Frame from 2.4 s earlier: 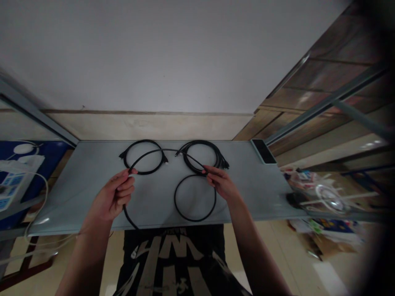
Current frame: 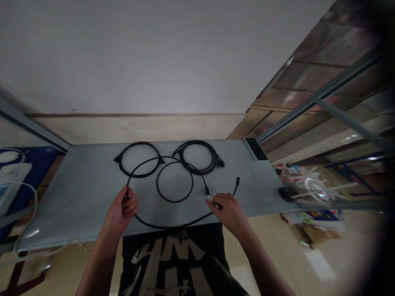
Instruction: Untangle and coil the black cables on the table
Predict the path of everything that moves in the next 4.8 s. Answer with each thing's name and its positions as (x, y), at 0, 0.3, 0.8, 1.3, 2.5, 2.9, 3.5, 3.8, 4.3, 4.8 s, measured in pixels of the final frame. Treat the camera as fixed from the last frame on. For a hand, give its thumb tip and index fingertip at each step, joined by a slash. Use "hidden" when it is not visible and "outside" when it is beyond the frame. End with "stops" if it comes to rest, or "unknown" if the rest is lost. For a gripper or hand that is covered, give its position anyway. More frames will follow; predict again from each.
black cable: (170, 158) (168, 161) (171, 162) (170, 179) (172, 180) (171, 165) (170, 162) (169, 168) (170, 177) (164, 167)
left hand: (130, 185)/(131, 195) (138, 187)/(140, 188) (141, 190)/(142, 195) (138, 182)/(138, 176) (134, 181)/(138, 178) (121, 182)/(123, 178) (107, 182)/(107, 180) (103, 185)/(102, 177) (133, 174)/(129, 163) (138, 169)/(139, 169)
right hand: (207, 200)/(214, 210) (206, 197)/(207, 202) (191, 184)/(191, 174) (199, 189)/(193, 188) (212, 185)/(203, 181) (221, 175)/(215, 170) (228, 171)/(225, 164) (223, 185)/(219, 185) (226, 188)/(219, 189) (231, 186)/(222, 178)

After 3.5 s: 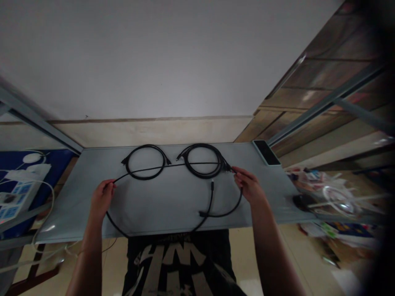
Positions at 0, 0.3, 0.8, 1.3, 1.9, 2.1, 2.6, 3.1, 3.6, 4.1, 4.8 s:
black cable: (174, 165) (173, 171) (173, 180) (168, 170) (161, 167) (160, 166) (156, 162) (159, 153) (161, 148) (164, 146) (174, 142)
left hand: (114, 183)/(115, 181) (110, 186)/(110, 178) (138, 176)/(135, 165) (143, 172)/(144, 171) (127, 165)/(128, 163) (124, 163)/(124, 162) (117, 162)/(116, 161) (120, 163)/(117, 162) (131, 168)/(131, 167) (142, 169)/(143, 175) (158, 170)/(159, 179)
right hand: (234, 175)/(230, 168) (228, 190)/(224, 190) (232, 193)/(224, 195) (237, 191)/(227, 183) (231, 197)/(219, 189) (234, 201)/(225, 198) (239, 198)/(229, 190) (235, 191)/(228, 186) (218, 185)/(213, 185) (215, 182)/(211, 187) (195, 189)/(190, 189)

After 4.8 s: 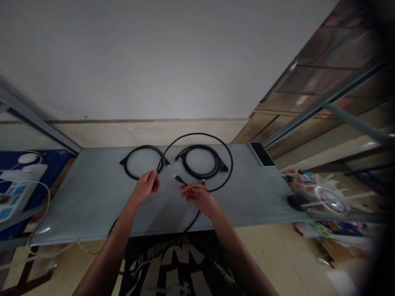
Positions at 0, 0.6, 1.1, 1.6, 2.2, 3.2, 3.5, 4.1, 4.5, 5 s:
black cable: (173, 143) (182, 198) (184, 197) (181, 194) (176, 198) (180, 196) (181, 194) (181, 188) (184, 186) (190, 179)
left hand: (157, 170)/(157, 180) (162, 165)/(162, 168) (174, 173)/(177, 174) (169, 172)/(170, 177) (175, 171)/(177, 168) (164, 167)/(167, 164) (166, 166)/(168, 162) (160, 170)/(162, 166) (168, 165)/(170, 162) (171, 184)/(168, 179)
right hand: (193, 189)/(188, 189) (202, 182)/(199, 178) (188, 175)/(184, 169) (187, 165)/(184, 162) (187, 174)/(189, 180) (194, 170)/(192, 175) (194, 164)/(191, 166) (200, 171)/(198, 174) (200, 164)/(198, 163) (213, 165)/(210, 165)

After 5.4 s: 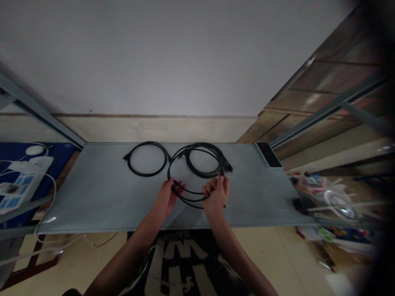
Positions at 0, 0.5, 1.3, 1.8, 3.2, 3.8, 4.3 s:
black cable: (196, 177) (187, 186) (183, 192) (182, 187) (149, 159) stops
left hand: (174, 177)/(172, 181) (171, 172)/(171, 172) (183, 172)/(189, 169) (169, 171)/(170, 169) (140, 146)/(141, 145) (160, 183)/(163, 179) (171, 193)/(173, 191)
right hand: (221, 174)/(218, 176) (205, 179)/(207, 172) (187, 176)/(184, 165) (199, 169)/(200, 172) (160, 148)/(160, 147) (215, 147)/(214, 145) (231, 147)/(226, 148)

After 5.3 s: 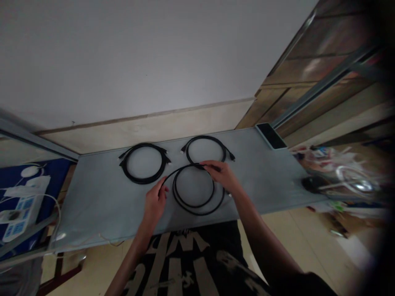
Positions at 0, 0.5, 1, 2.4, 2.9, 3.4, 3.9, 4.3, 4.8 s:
black cable: (197, 189) (199, 196) (197, 206) (211, 206) (207, 187) (217, 214) (226, 212) (218, 172) (215, 173)
left hand: (164, 186)/(166, 176) (158, 217)/(163, 212) (149, 234)/(156, 230) (138, 226)/(144, 227) (128, 202)/(135, 195) (129, 224)/(135, 223) (124, 228)/(130, 228) (124, 204)/(130, 201) (151, 195)/(151, 204)
right hand: (205, 167)/(200, 164) (205, 191)/(197, 190) (212, 200)/(207, 201) (231, 202)/(226, 204) (235, 171)/(230, 164) unknown

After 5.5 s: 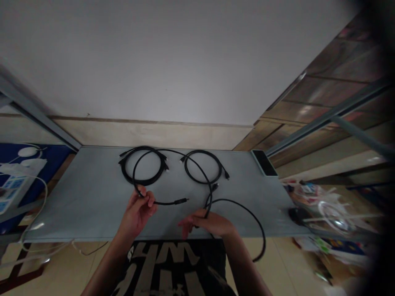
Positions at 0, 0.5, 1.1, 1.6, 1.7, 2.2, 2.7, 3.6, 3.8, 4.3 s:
black cable: (209, 200) (192, 203) (188, 203) (187, 205) (188, 203) (180, 199) (182, 198) (184, 194) (185, 193) (181, 189)
left hand: (149, 196)/(143, 196) (146, 196)/(148, 200) (139, 188)/(142, 194) (175, 189)/(165, 202) (164, 183)/(154, 198) (152, 188)/(152, 200) (156, 180)/(152, 192) (164, 183)/(162, 192) (161, 182)/(164, 191) (154, 179)/(158, 186)
right hand: (189, 221)/(179, 228) (189, 188)/(183, 192) (190, 188)/(186, 192) (175, 202)/(181, 207) (181, 204)/(189, 208) (189, 191)/(184, 188) (196, 183)/(193, 186) (200, 185)/(198, 181) (207, 178)/(202, 172) (207, 172)/(204, 174)

